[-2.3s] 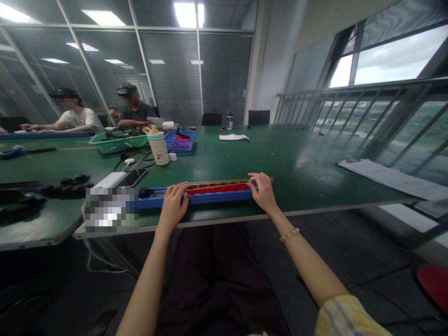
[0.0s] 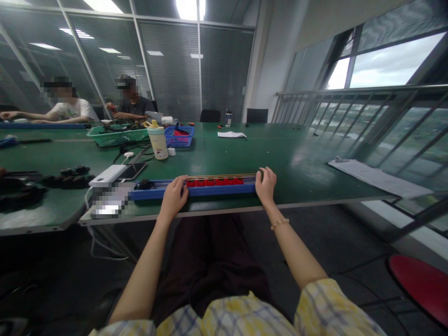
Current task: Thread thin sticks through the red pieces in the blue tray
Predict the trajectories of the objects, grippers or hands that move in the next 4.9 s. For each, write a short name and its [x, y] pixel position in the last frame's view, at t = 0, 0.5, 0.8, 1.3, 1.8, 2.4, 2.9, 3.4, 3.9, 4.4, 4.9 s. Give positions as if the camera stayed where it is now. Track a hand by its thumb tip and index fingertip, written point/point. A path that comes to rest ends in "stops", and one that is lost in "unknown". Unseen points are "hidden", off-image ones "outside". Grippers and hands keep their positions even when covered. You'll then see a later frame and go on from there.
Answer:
thin wooden stick: [223, 176] [223, 176] [223, 176] [223, 176] [224, 176] [225, 175] [226, 174] [257, 160] [256, 170] [248, 169] [247, 172]
right hand: [260, 173]/[258, 169] [261, 173]/[259, 169] [261, 173]/[259, 169] [262, 171]/[261, 168] [264, 170]/[264, 171] [263, 173]/[260, 179] [270, 170]/[264, 174] [286, 178]/[277, 180] [284, 177]/[276, 178] [268, 178]/[266, 180] [270, 187]/[269, 188]

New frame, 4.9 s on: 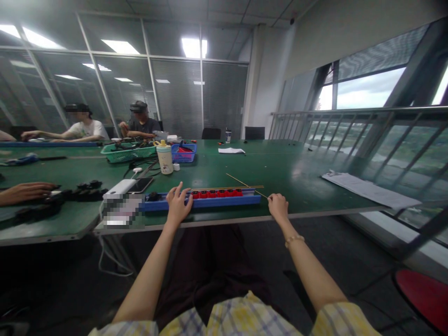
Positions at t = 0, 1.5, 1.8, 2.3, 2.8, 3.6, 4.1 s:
thin wooden stick: [226, 188] [226, 188] [226, 188] [223, 188] [225, 187] [245, 178] [244, 186]
right hand: [269, 199]/[268, 200] [253, 190]/[251, 185] [253, 190]/[252, 187] [256, 188]/[253, 187] [260, 187]/[257, 187] [271, 191]/[267, 192] [266, 193]/[263, 194]

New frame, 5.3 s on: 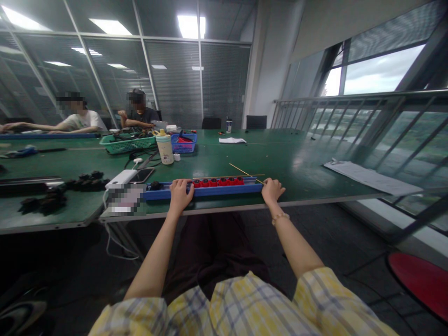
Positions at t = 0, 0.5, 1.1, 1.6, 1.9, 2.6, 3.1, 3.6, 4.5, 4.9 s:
thin wooden stick: [228, 176] [228, 176] [228, 176] [226, 177] [226, 176] [250, 167] [245, 175] stops
right hand: [268, 184]/[265, 184] [269, 186]/[264, 184] [259, 177]/[255, 173] [255, 177]/[250, 178] [257, 177]/[253, 177] [270, 180]/[268, 181] [267, 184]/[265, 185] stops

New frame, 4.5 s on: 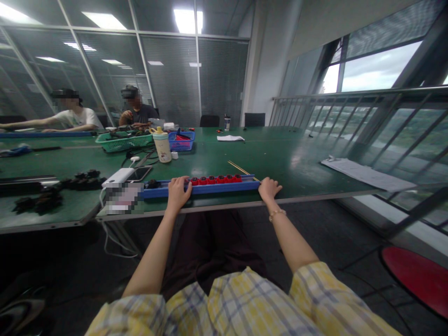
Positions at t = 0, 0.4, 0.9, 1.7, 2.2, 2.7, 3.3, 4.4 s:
thin wooden stick: [246, 172] [246, 172] [246, 172] [246, 172] [246, 172] [246, 172] [246, 172] [255, 163]
thin wooden stick: [246, 173] [246, 173] [246, 173] [246, 173] [246, 173] [246, 173] [246, 173] [254, 164]

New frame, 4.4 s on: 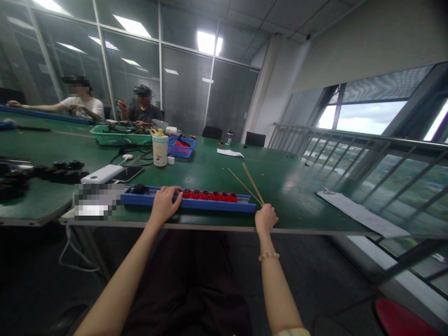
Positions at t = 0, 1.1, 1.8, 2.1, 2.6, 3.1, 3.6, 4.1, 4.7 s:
thin wooden stick: [253, 183] [220, 178] [216, 180] [217, 180] [217, 181] [218, 178] [216, 183] stops
thin wooden stick: [252, 184] [219, 180] [216, 183] [217, 182] [217, 182] [218, 179] [216, 193] stops
thin wooden stick: [246, 187] [214, 188] [214, 193] stops
right hand: [265, 209]/[264, 208] [251, 196]/[245, 194] stops

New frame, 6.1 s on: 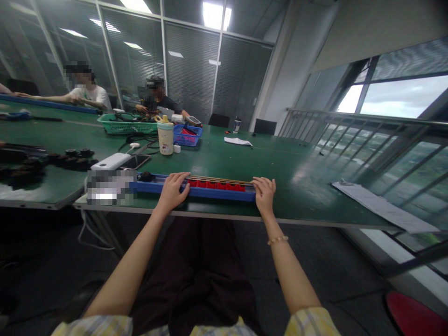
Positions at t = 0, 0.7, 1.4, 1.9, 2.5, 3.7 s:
right hand: [256, 185]/[250, 184] [255, 184]/[253, 178] [269, 183]/[269, 183] [267, 183]/[271, 183] [274, 182]/[276, 186] [277, 184]/[277, 186]

